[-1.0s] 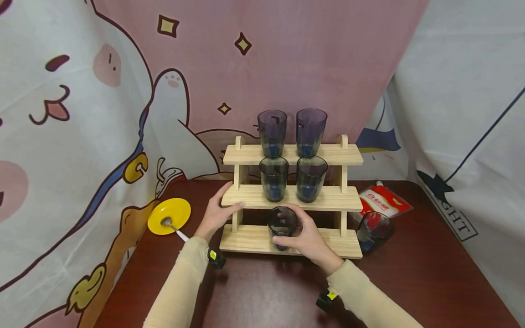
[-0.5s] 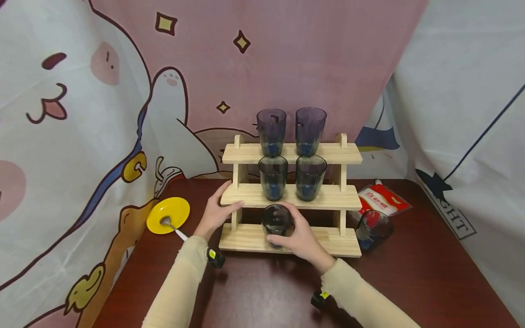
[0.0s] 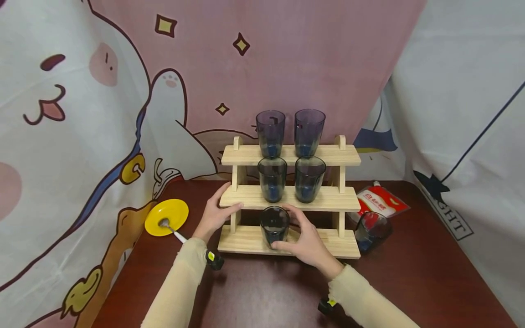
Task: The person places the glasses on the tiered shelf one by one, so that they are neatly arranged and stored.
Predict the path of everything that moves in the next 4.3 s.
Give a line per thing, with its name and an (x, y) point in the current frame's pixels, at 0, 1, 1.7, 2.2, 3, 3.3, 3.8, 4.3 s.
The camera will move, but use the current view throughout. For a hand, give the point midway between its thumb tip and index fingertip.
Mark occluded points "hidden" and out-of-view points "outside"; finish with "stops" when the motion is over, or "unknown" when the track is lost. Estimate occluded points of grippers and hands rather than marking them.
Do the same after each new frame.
dark translucent drinking glass: (372, 232) (372, 232) (373, 232) (373, 232) (391, 235) (391, 233) (364, 229) (336, 230)
right hand: (283, 225) (381, 215) (378, 222) (375, 223) (392, 226) (393, 223) (365, 220) (336, 222)

